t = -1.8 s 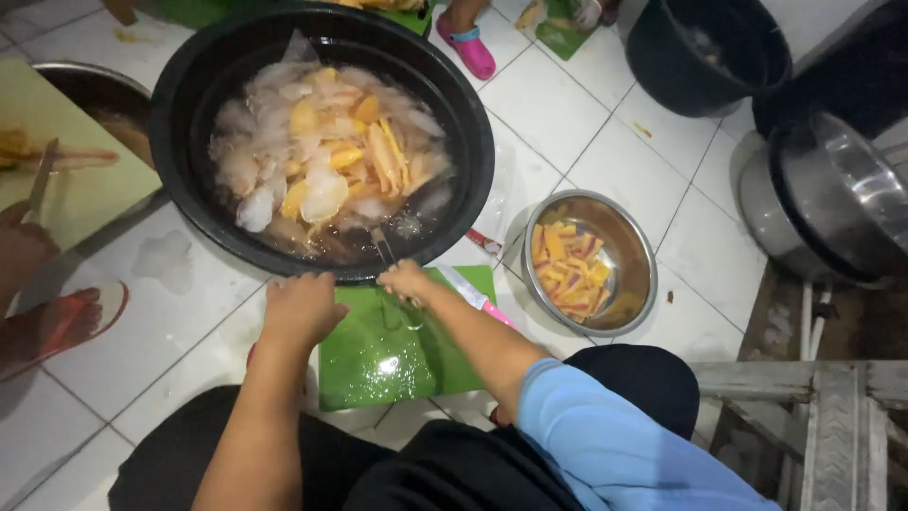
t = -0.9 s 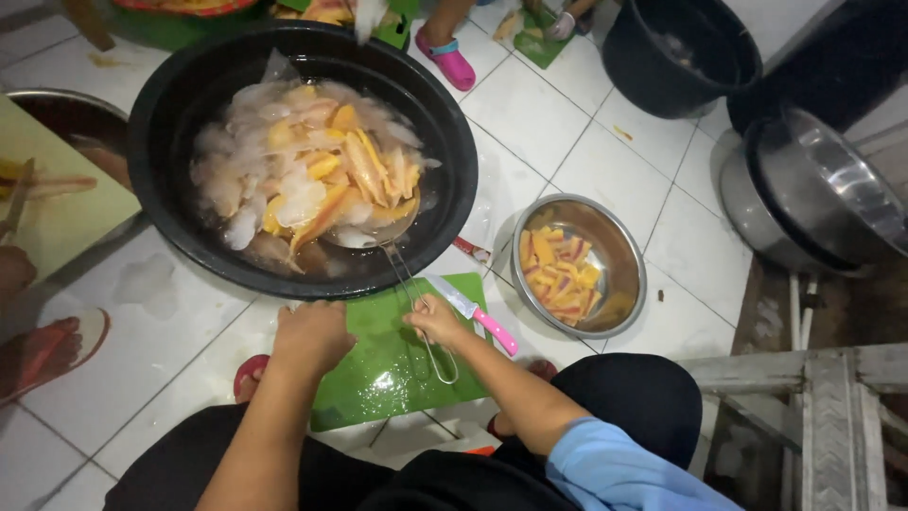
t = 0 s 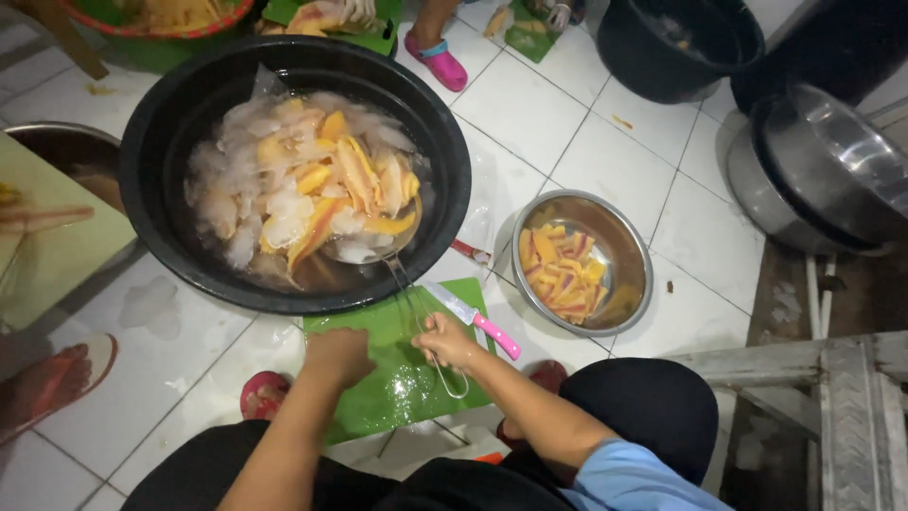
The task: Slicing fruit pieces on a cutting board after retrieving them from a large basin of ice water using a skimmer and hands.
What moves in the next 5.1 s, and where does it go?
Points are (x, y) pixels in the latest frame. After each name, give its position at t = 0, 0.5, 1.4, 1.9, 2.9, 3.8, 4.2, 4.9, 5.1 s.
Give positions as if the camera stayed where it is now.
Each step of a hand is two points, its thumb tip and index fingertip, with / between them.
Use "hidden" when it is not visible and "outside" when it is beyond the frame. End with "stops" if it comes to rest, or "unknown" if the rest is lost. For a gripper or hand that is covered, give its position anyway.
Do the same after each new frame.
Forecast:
metal wire skimmer: (383, 247) (401, 249) (398, 246) (403, 239) (366, 264) (452, 234) (563, 230) (492, 222) (495, 236)
left hand: (373, 361)/(361, 344) (422, 308)/(420, 301) (480, 344)/(469, 342) (444, 282)/(441, 282) (452, 310)/(449, 307) (496, 327)/(494, 314) (469, 311)/(465, 305) (437, 283)/(437, 280) (446, 293)/(444, 289)
right hand: (416, 341)/(424, 327) (458, 369)/(465, 352) (483, 386)/(495, 374) (479, 386)/(491, 374) (529, 403)/(525, 384) (578, 389)/(588, 384) (646, 374)/(662, 378) (528, 338)/(532, 336) (540, 358)/(547, 357)

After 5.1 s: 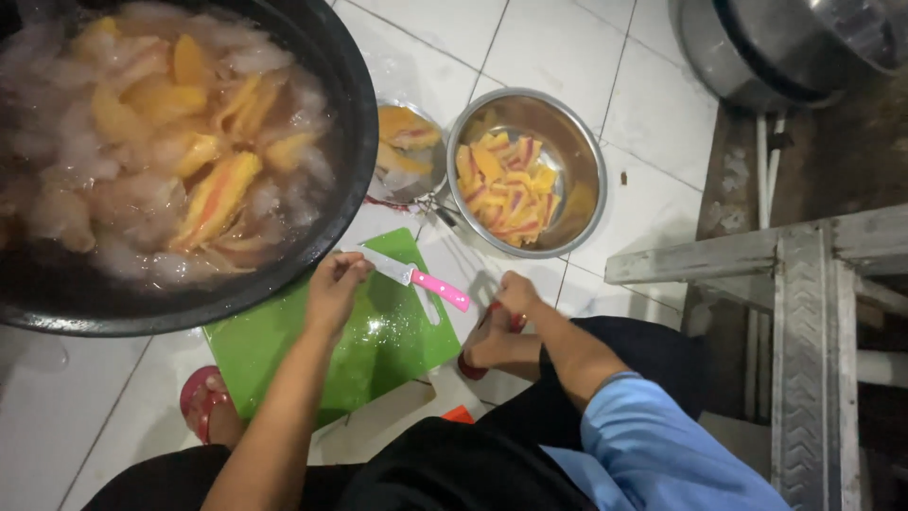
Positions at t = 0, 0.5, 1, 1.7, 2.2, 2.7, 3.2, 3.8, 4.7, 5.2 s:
metal wire skimmer: (417, 173) (413, 163) (412, 161) (486, 235) (500, 241) stops
steel bowl of cut pieces: (526, 172) (529, 150) (536, 89) stops
left hand: (365, 264)/(364, 257) (237, 222)/(245, 227) (247, 201)/(217, 187) (241, 210)/(231, 201) (253, 260)/(230, 262) (287, 219)/(271, 180) (242, 247)/(262, 223) (132, 193)/(125, 210) (283, 236)/(301, 226) (253, 233)/(251, 227)
right hand: (495, 291)/(502, 287) (513, 207)/(506, 226) (439, 234)/(452, 233) (495, 220)/(493, 205) (427, 319)/(410, 272) (408, 300)/(401, 267) (410, 306)/(400, 276) (412, 315)/(401, 286) (399, 289)/(394, 266) (408, 287)/(402, 262)

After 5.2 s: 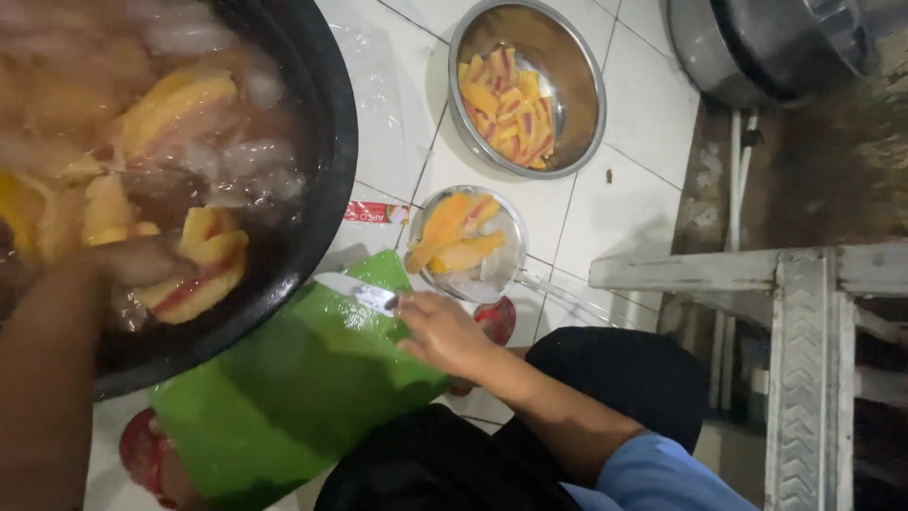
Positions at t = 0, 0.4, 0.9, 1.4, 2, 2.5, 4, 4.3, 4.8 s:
knife with pink handle: (393, 302) (393, 294) (423, 286) (407, 308) (412, 312) (410, 316) (426, 333) (407, 349) (401, 349)
yellow slice with red stripe: (201, 275) (291, 348) (355, 369) (342, 354) (353, 366) (373, 345) (357, 386) stops
yellow slice with red stripe: (203, 230) (292, 344) (341, 384) (322, 362) (331, 389) (323, 374) (328, 349) (287, 383) (276, 385)
left hand: (203, 272)/(199, 259) (296, 338)/(289, 329) (353, 384)/(343, 375) (268, 368)/(250, 374) (356, 416)/(323, 413) (376, 392)/(349, 359) (330, 347)/(312, 338) (282, 377)/(261, 373) (254, 373)/(231, 362)
right hand: (399, 342)/(391, 313) (429, 344)/(415, 312) (450, 340)/(445, 313) (434, 364)/(428, 342) (444, 368)/(438, 344) (444, 374)/(436, 348) (449, 387)/(444, 364) (430, 394)/(427, 373) (421, 398)/(424, 378)

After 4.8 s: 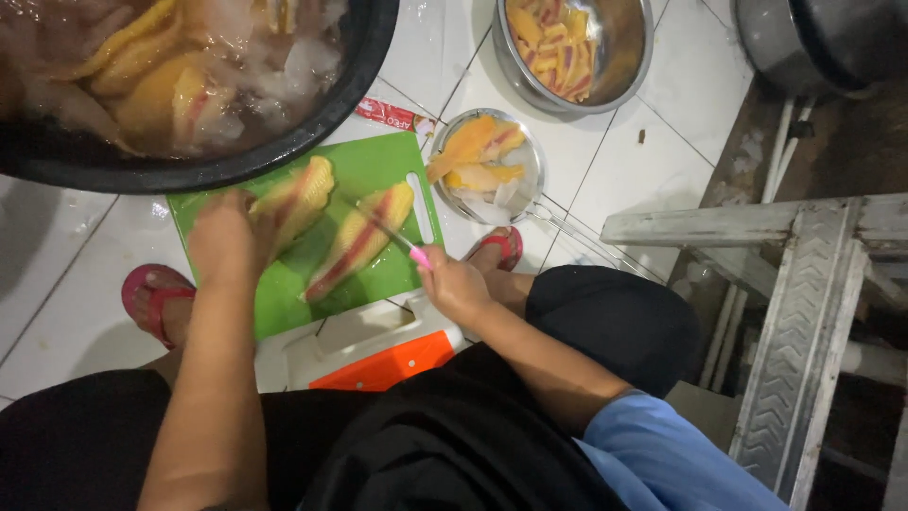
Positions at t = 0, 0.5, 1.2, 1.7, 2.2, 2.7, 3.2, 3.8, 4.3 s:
knife with pink handle: (407, 246) (411, 229) (389, 259) (410, 235) (415, 238) (395, 224) (391, 261) (380, 249) (365, 127)
yellow slice with red stripe: (360, 240) (360, 240) (360, 240) (360, 240) (375, 222) (369, 218) (363, 224) stops
yellow slice with red stripe: (288, 207) (274, 219) stops
left hand: (269, 215)/(249, 203) (255, 213)/(238, 199) (255, 209)/(240, 197) (321, 223)/(308, 214) (383, 244)/(356, 209) (376, 251)/(350, 216) (358, 270)/(326, 244) (357, 272)/(332, 253) (363, 261)/(350, 246)
right hand: (419, 271)/(425, 256) (424, 255)/(433, 251) (405, 283)/(417, 279) (423, 261)/(437, 256) (427, 262)/(442, 258) (407, 245)/(423, 242) (405, 287)/(418, 284) (390, 273)/(404, 267) (375, 181)/(379, 165)

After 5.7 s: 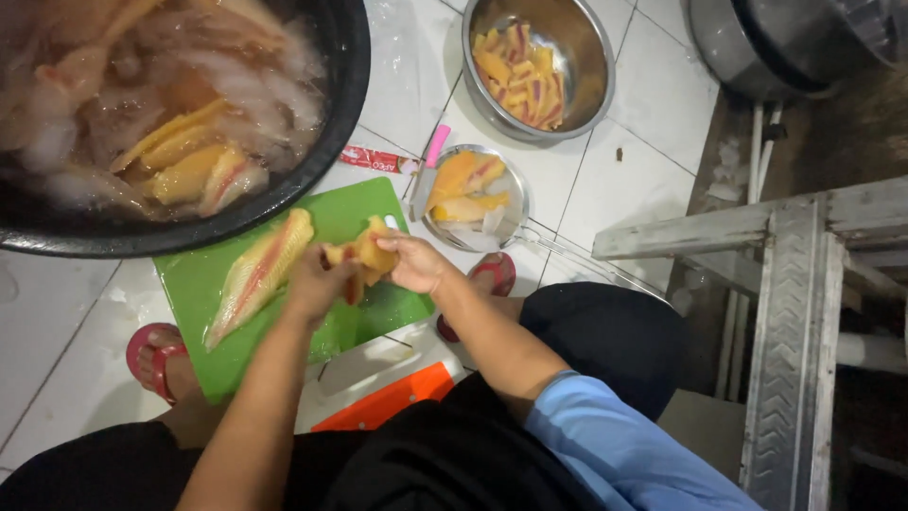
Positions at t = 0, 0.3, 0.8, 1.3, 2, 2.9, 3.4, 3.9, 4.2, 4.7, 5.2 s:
knife with pink handle: (428, 170) (428, 170) (428, 170) (428, 170) (428, 170) (428, 170) (428, 170) (428, 170) (428, 170) (469, 178) (492, 171)
green cutting board: (294, 284) (294, 284) (294, 284) (294, 284) (301, 279) (306, 286) (328, 275) (350, 256) stops
steel bowl of cut pieces: (538, 61) (538, 61) (538, 61) (538, 61) (483, 70) (447, 72) stops
yellow slice with red stripe: (363, 258) (363, 244) (404, 210) (521, 60) hidden hidden hidden hidden hidden hidden hidden
left hand: (354, 264)/(342, 259) (327, 225)/(338, 237) (404, 207)/(385, 202) (344, 204)/(328, 192) (271, 241)/(248, 255) (220, 284)/(169, 294) (246, 300)/(234, 327) (282, 280)/(255, 309) (283, 281)/(266, 299) (278, 287)/(253, 310) (311, 262)/(261, 236)
right hand: (374, 237)/(368, 234) (373, 231)/(369, 211) (409, 199)/(401, 187) (526, 51)/(527, 67) (462, 156)/(448, 133) (389, 200)/(384, 188) (416, 192)/(415, 190) (443, 220)/(445, 182) (469, 172)/(474, 169) (487, 180)/(489, 179) (478, 186)/(479, 171)

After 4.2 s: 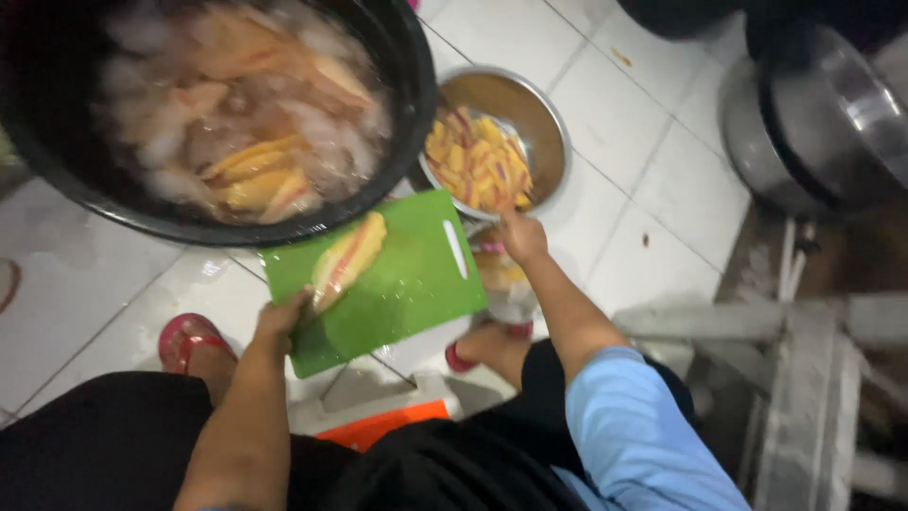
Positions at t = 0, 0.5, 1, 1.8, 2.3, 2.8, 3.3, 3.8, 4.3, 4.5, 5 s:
knife with pink handle: (485, 248) (498, 233) (520, 233) (512, 266) (405, 288) (409, 279) (397, 279) (382, 267) (433, 236) (397, 209) (415, 213)
yellow slice with red stripe: (345, 264) (345, 264) (345, 264) (377, 262) (374, 265) (374, 265) (380, 260) (381, 257) (383, 261) (379, 260) (380, 277)
left hand: (316, 288)/(296, 304) (311, 292)/(282, 311) (346, 272)/(309, 242) (377, 264)/(352, 235) (323, 263)/(318, 252) (331, 259)/(327, 250) (361, 264)/(347, 256) (369, 280)/(357, 265) (374, 295)/(358, 279) (371, 300)/(356, 278) (362, 300)/(353, 280)
right hand: (499, 225)/(504, 224) (515, 237)/(516, 237) (506, 243)/(509, 231) (518, 284)/(521, 278) (409, 316)/(421, 312) (418, 306)/(430, 302) (407, 306)/(419, 306) (390, 291)/(404, 293) (438, 265)/(450, 248) (398, 253)/(409, 227) (384, 288)/(392, 264)

